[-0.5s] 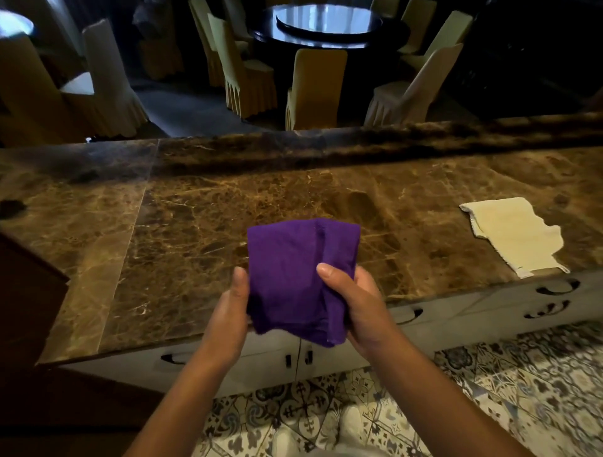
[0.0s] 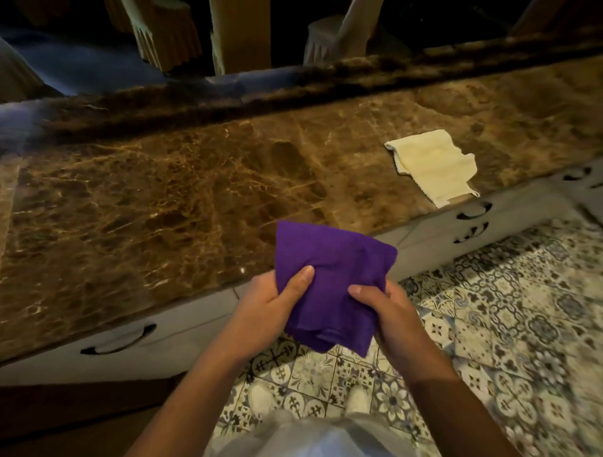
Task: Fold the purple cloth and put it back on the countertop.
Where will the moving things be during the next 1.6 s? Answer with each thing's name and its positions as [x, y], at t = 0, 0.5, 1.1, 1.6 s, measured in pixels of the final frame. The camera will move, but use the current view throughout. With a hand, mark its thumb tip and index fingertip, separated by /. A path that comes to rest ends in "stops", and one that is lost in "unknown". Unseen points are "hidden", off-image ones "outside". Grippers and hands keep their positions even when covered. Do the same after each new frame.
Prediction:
folded purple cloth: [333, 285] [558, 318] outside [593, 150]
left hand: [310, 271]/[320, 284] [543, 292]/[543, 300] outside [576, 140]/[575, 158]
right hand: [344, 293]/[339, 276] outside/[552, 317] outside outside

